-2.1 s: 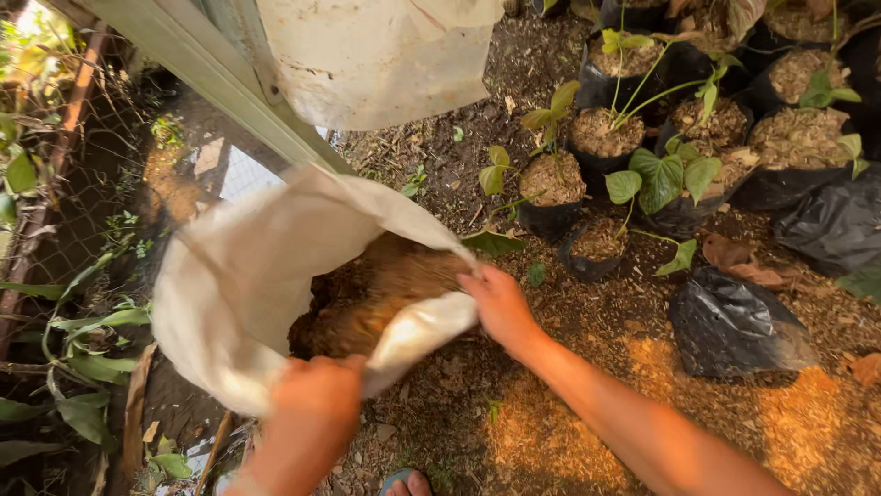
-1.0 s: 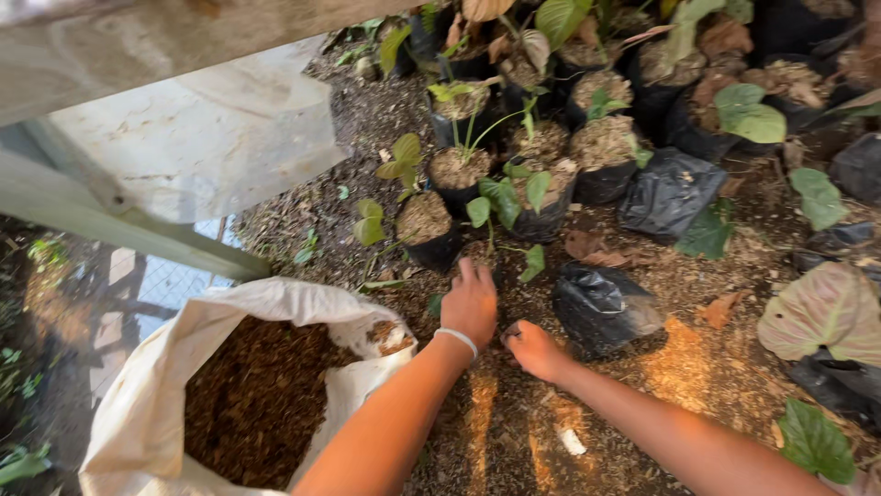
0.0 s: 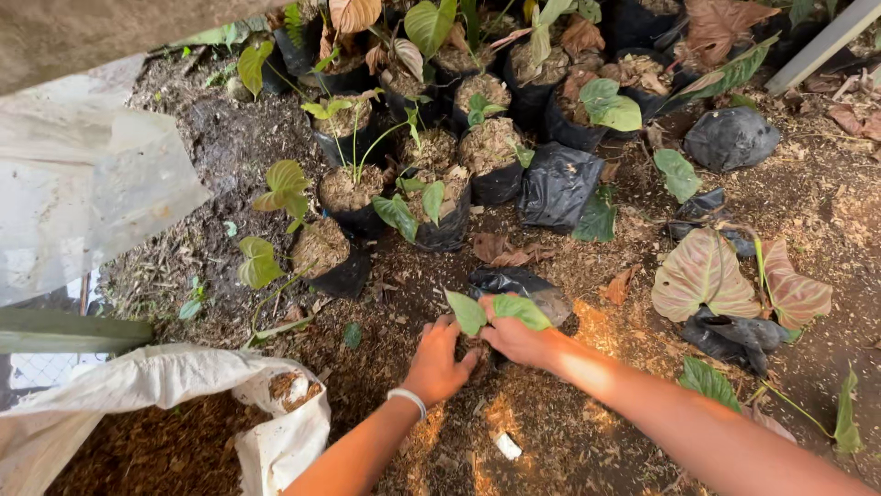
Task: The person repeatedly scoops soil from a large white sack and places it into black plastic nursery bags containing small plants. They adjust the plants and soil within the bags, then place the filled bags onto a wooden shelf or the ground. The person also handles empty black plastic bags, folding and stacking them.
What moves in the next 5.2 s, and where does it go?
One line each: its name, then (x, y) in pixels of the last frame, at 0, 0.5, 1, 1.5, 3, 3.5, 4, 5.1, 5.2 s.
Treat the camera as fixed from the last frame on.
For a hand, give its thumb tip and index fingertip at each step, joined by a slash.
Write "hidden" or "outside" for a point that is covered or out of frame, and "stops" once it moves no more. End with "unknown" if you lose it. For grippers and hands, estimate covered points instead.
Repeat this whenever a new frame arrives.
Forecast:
small black nursery bag: (476, 347) (478, 341) (468, 352) (465, 348) outside outside outside (599, 305) (599, 305)
black nursery bag: (330, 258) (330, 258) (330, 258) (330, 258) (330, 258) (330, 258) (330, 258) (451, 327) (462, 334)
seedling with two green leaves: (496, 311) (505, 290) (645, 192) (722, 106) (624, 313) stops
seedling with veined heart-shaped leaves: (275, 220) (275, 220) (275, 220) (275, 220) (275, 220) (275, 220) (275, 220) (411, 292) (449, 297)
left hand: (476, 356)/(469, 323) (486, 345)/(471, 309) (461, 352)/(445, 332) (465, 348)/(443, 344) outside (79, 392)/(114, 378) (253, 237)/(266, 240) (430, 373)/(434, 358) (445, 386)/(450, 370)
right hand: (482, 328)/(480, 318) (477, 315)/(467, 305) (621, 199)/(613, 189) (793, 95)/(787, 93) outside/(171, 422) outside outside/(181, 455) (476, 349)/(479, 321) (467, 358)/(470, 328)

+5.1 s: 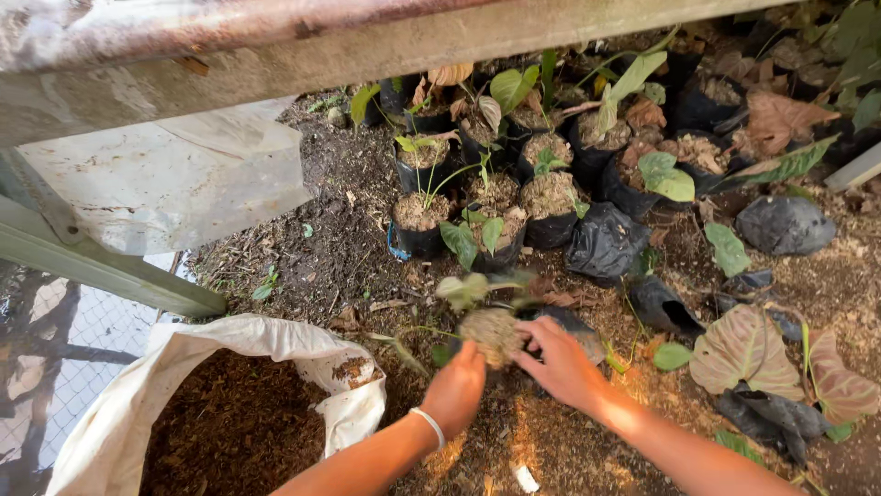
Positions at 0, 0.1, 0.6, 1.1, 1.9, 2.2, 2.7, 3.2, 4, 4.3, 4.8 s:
black nursery bag: (491, 340) (500, 348) (500, 361) (509, 361) (509, 365) (511, 360) (509, 350) (512, 353) (502, 366) (499, 391) (327, 430)
seedling with veined heart-shaped leaves: (461, 300) (495, 310) (492, 322) (482, 298) (502, 268) (511, 281) (537, 233) (758, 155) (782, 302) stops
left hand: (471, 377)/(476, 363) (483, 390)/(489, 376) (485, 357)/(477, 337) (495, 322)/(499, 325) (502, 319)/(513, 308) (509, 301)/(519, 292) (525, 327)/(523, 303) (499, 344)/(499, 325) (497, 412)/(493, 395) (505, 442)/(493, 430) (281, 453)/(261, 479)
right hand: (517, 358)/(521, 334) (507, 366)/(512, 340) (516, 372)/(519, 363) (519, 342)/(519, 328) (514, 337)/(518, 306) (522, 318)/(530, 316) (538, 292)/(548, 293) (766, 181)/(776, 189) (553, 376)/(526, 407) (536, 387)/(510, 414) (382, 413)/(378, 412)

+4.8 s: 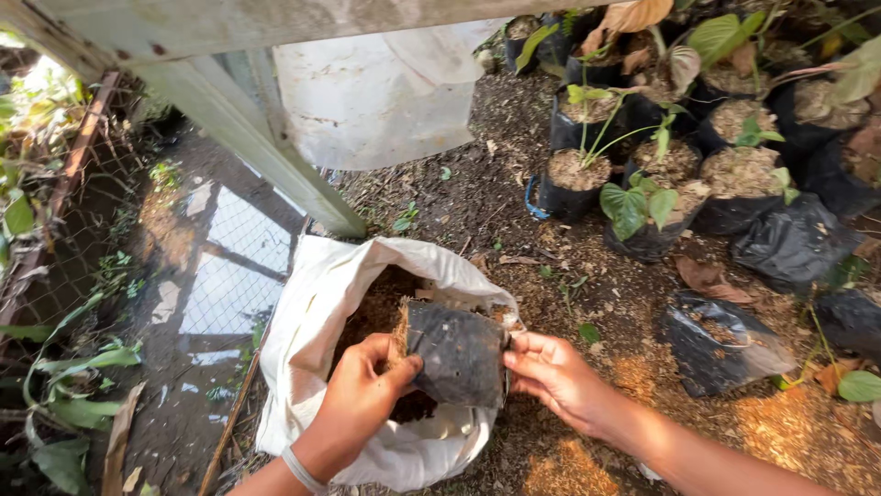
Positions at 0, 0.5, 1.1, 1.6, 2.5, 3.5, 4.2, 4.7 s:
black nursery bag: (454, 354) (406, 353) hidden hidden (777, 257) outside stops
black nursery bag: (657, 220) (657, 220) (657, 220) (657, 220) (657, 220) (644, 321) (658, 321) (662, 316)
seedling with pointed green leaves: (626, 207) (626, 207) (626, 207) (626, 207) (626, 207) (606, 314) (610, 298) (610, 281)
left hand: (419, 359)/(398, 376) (397, 333)/(381, 306) (428, 256)/(421, 224) (458, 190)/(450, 161) (610, 242)/(614, 225) (619, 365)/(630, 354) (624, 354)/(632, 329) (626, 320)/(637, 296)
right hand: (506, 355)/(499, 353) (410, 374)/(412, 361) (374, 382)/(370, 357) (364, 374)/(360, 360) (847, 265)/(857, 264) (652, 313)/(659, 293) (679, 266)/(675, 266) (695, 308)/(710, 296)

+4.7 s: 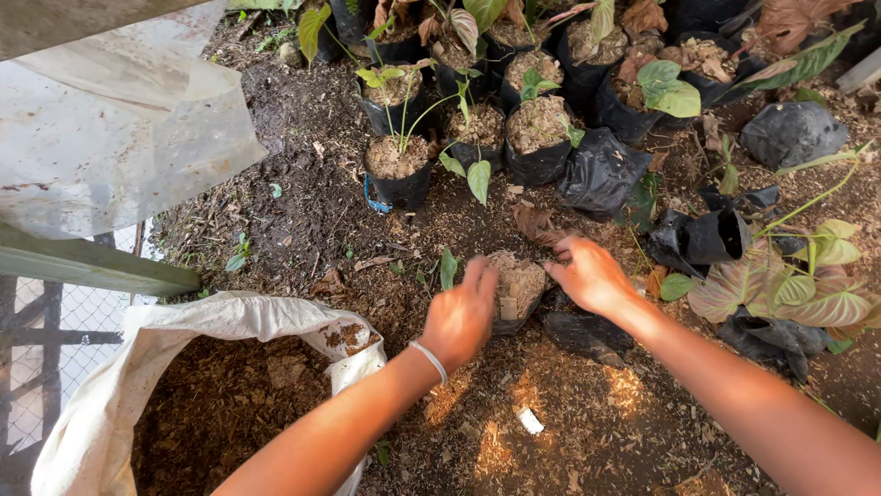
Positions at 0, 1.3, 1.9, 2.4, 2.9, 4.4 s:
seedling with pointed green leaves: (449, 271) (479, 249) (501, 188) (566, 152) (854, 59) outside
left hand: (481, 303)/(485, 275) (508, 279)/(484, 252) (502, 277)/(491, 256) (504, 270)/(498, 260) (491, 284)/(491, 262) (514, 326)/(509, 316)
right hand: (549, 267)/(563, 249) (500, 257)/(496, 244) (516, 209)/(521, 206) (571, 155)/(571, 139) outside/(874, 43) (551, 314)/(530, 335)

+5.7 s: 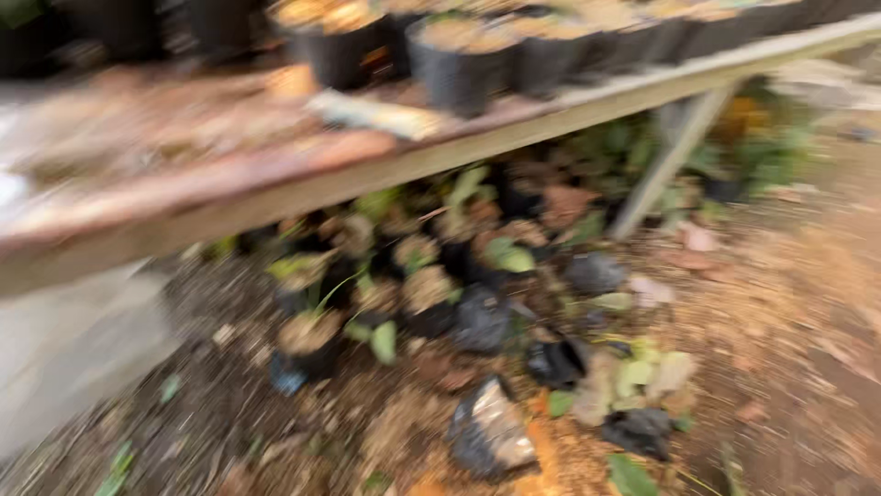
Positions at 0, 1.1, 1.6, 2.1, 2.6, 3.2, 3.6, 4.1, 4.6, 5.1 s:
black nursery bag: hidden hidden (596, 350) (565, 352) stops
black nursery bag: (310, 344) (310, 344) (310, 344) (310, 344) (330, 344) (408, 426) (431, 451) (443, 464) (443, 452) (445, 443)
long-stemmed seedling with pink-green leaves: (317, 285) (317, 285) (317, 285) (317, 285) (341, 289) (415, 340) (470, 377) (460, 363) (505, 332) (516, 318)
left hand: (268, 436)/(257, 433) (467, 344)/(439, 320) (438, 456)/(419, 415) (394, 391)/(373, 373) (352, 346)/(343, 347) (420, 444)/(417, 450) (440, 457)/(427, 438) (454, 445)/(440, 428) (447, 457)/(429, 419) (469, 413)/(458, 406)
right hand: outside/(356, 445) (502, 423)/(511, 400) (627, 351)/(650, 359) (530, 364)/(535, 336) (486, 396)/(489, 373) (456, 411)/(458, 389) (453, 432)/(451, 410) (452, 422)/(446, 420) (470, 380)/(464, 382) (486, 373)/(481, 374)

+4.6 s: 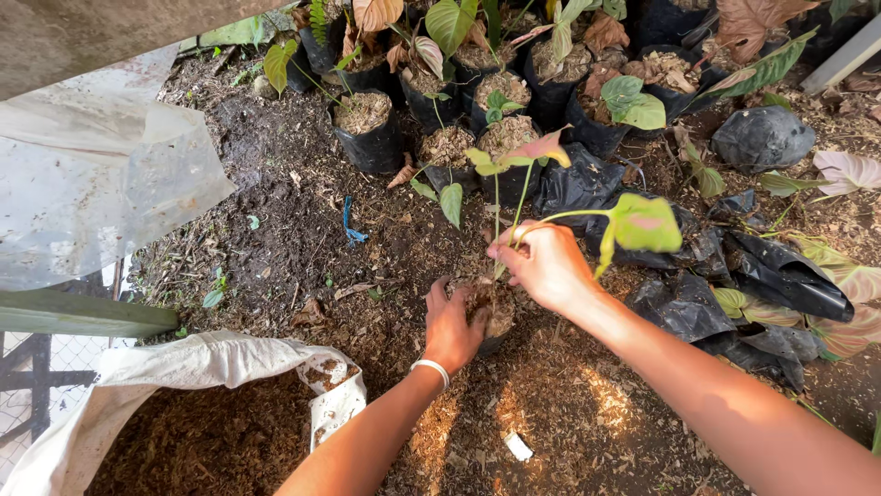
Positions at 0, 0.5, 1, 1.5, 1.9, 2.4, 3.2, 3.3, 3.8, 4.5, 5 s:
black nursery bag: (485, 314) (483, 311) (477, 312) (479, 324) (406, 382) (215, 451) (203, 439) (203, 417) (188, 422) (209, 410) (470, 338)
long-stemmed seedling with pink-green leaves: (544, 193) (554, 175) (830, 80) (546, 171) stops
left hand: (479, 324)/(462, 286) (499, 285)/(488, 277) (447, 300)/(423, 289) (439, 324)/(441, 337) (363, 391)/(382, 394) (227, 415)/(206, 400) (202, 439)/(188, 426) (202, 439)/(192, 423) (181, 421)/(163, 411) (227, 433)/(205, 403) (302, 398)/(300, 387)
right hand: (501, 250)/(495, 252) (521, 243)/(515, 244) (671, 172)/(671, 171) (532, 301)/(528, 313) (466, 343)/(434, 364) (254, 490)/(267, 418) (275, 407)/(280, 402) (275, 406)/(279, 399) (254, 415)/(257, 406) (259, 441)/(266, 425) (495, 278)/(496, 285)

